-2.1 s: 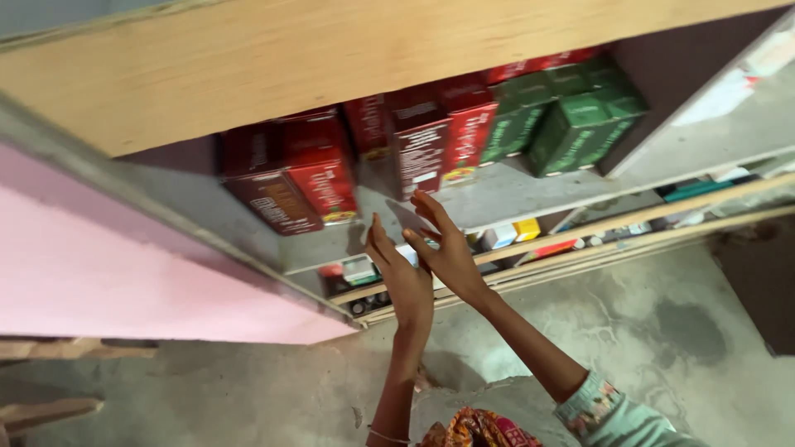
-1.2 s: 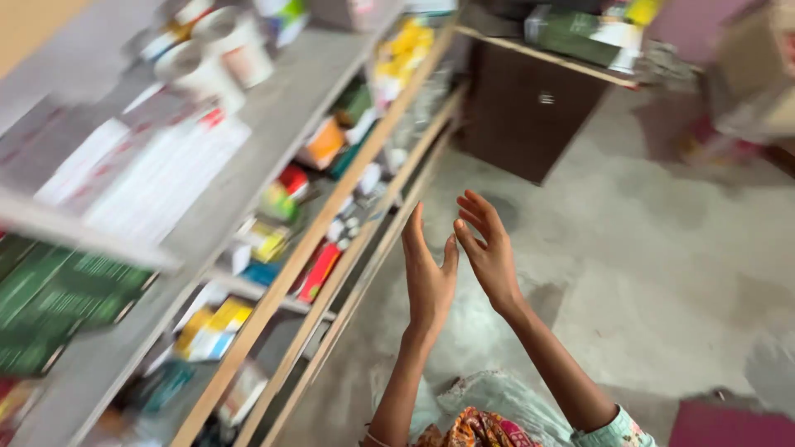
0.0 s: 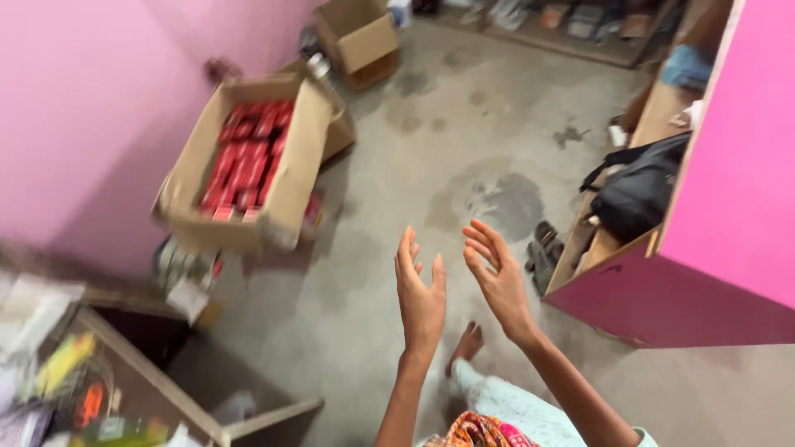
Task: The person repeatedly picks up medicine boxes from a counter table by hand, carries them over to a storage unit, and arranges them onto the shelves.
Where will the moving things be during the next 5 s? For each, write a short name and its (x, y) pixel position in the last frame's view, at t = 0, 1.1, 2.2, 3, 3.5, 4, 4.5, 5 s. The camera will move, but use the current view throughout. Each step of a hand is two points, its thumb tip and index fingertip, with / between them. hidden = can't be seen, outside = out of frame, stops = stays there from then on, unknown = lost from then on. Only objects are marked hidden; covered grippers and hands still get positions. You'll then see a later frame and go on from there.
left hand: (438, 260)/(408, 229) outside outside outside outside outside outside outside
right hand: (467, 250)/(474, 221) outside outside outside outside outside outside (790, 36)/(791, 86)

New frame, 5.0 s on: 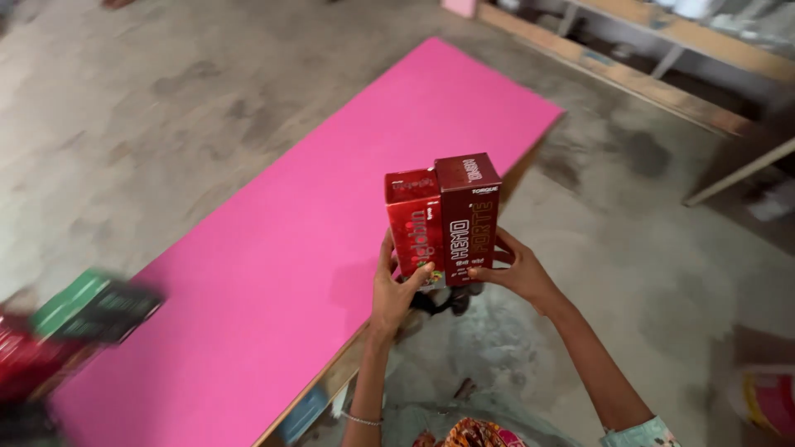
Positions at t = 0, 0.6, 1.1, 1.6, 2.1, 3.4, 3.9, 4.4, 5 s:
pair of red and maroon medicine boxes: (442, 222) (588, 186) (658, 86) outside outside outside stops
left hand: (431, 264)/(394, 223) (557, 224)/(527, 184) (624, 124)/(600, 94) (623, 33)/(594, 11) outside outside outside outside outside
right hand: (470, 273)/(482, 223) (597, 244)/(612, 211) (654, 139)/(669, 117) (647, 45)/(657, 30) outside outside outside outside outside

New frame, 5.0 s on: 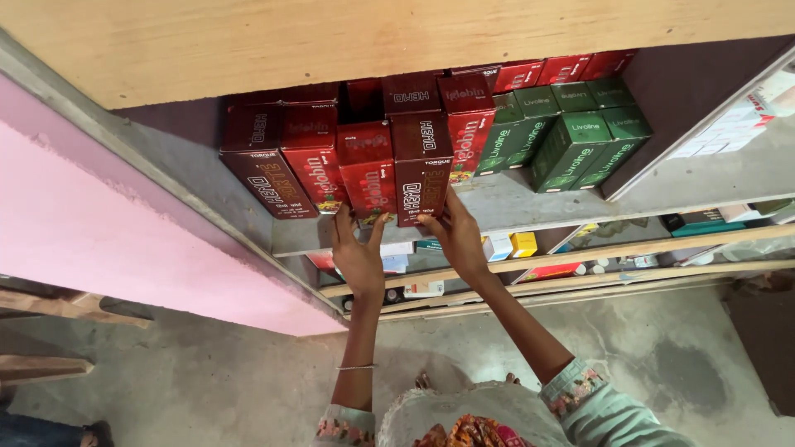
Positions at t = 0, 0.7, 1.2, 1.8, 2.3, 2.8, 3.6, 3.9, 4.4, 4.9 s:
pair of red and maroon medicine boxes: (395, 171) (394, 169) (398, 188) (398, 188) hidden hidden hidden hidden hidden hidden
left hand: (384, 217)/(345, 204) (389, 216)/(347, 202) (465, 239)/(422, 217) (786, 349)/(742, 286) outside outside unknown
right hand: (421, 217)/(436, 176) (419, 221)/(443, 177) (480, 240)/(511, 197) (779, 341)/outside outside outside unknown

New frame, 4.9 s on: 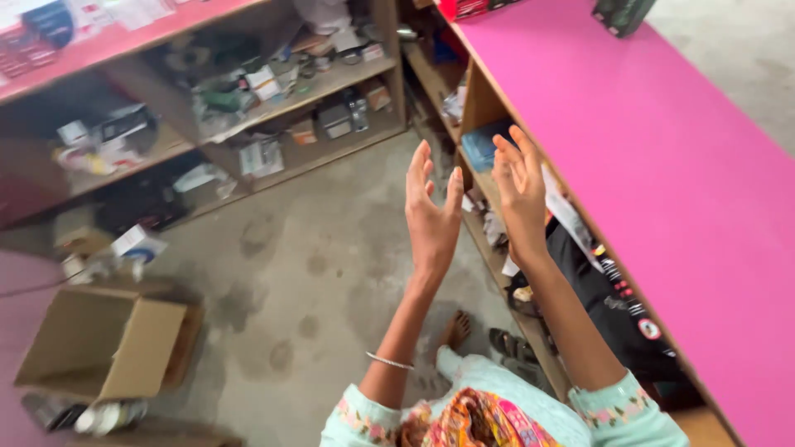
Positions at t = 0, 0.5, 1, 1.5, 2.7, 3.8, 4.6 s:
pair of green Livoline boxes: (622, 14) (622, 14) (622, 14) (573, 81) (554, 227) outside outside
left hand: (459, 173)/(421, 143) (527, 59)/(507, 34) (560, 63)/(553, 33) (553, 109)/(548, 83) (524, 231)/(567, 201) outside outside
right hand: (498, 158)/(513, 129) (559, 58)/(577, 44) (586, 70)/(616, 67) (557, 120)/(610, 104) (519, 270)/(549, 280) outside outside

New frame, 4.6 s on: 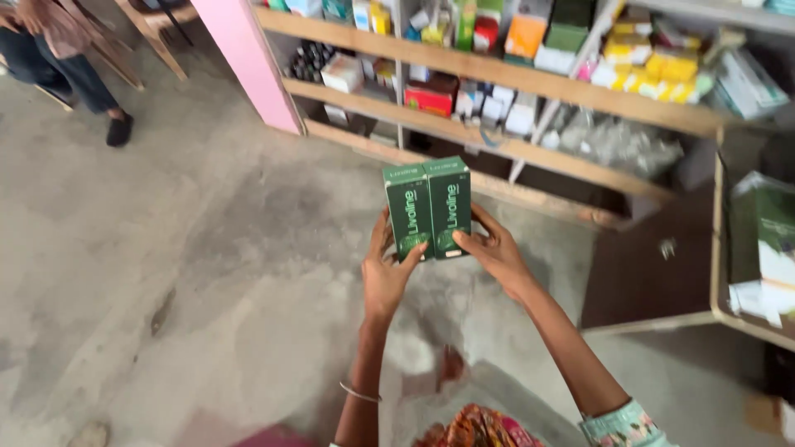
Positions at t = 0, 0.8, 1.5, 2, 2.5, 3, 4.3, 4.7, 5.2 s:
pair of green Livoline boxes: (427, 209) (340, 5) outside outside outside outside outside outside hidden
left hand: (425, 246)/(384, 205) (341, 44)/(312, 25) outside outside outside outside outside (414, 14)/outside (493, 156)/(520, 148)
right hand: (456, 236)/(467, 203) (366, 34)/(377, 18) outside outside outside outside outside (427, 24)/(448, 27) (497, 167)/(522, 181)

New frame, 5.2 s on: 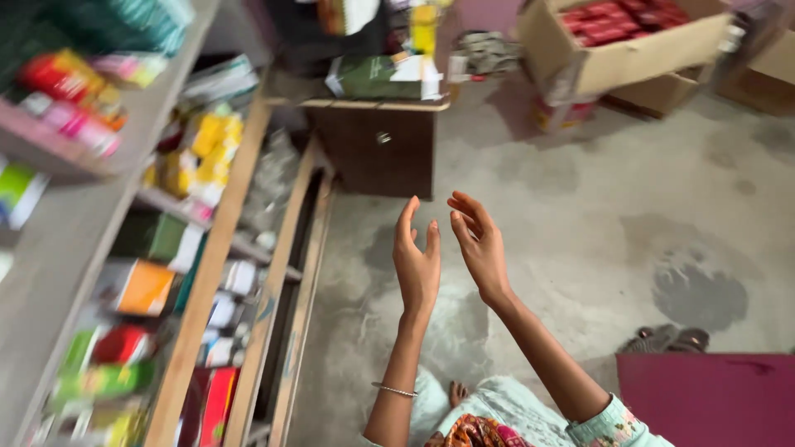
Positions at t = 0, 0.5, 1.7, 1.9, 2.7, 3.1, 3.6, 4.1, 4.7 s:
left hand: (433, 223)/(415, 199) (525, 84)/(521, 63) outside outside outside outside outside outside outside
right hand: (454, 214)/(455, 192) (552, 87)/(560, 79) outside outside outside outside outside outside outside

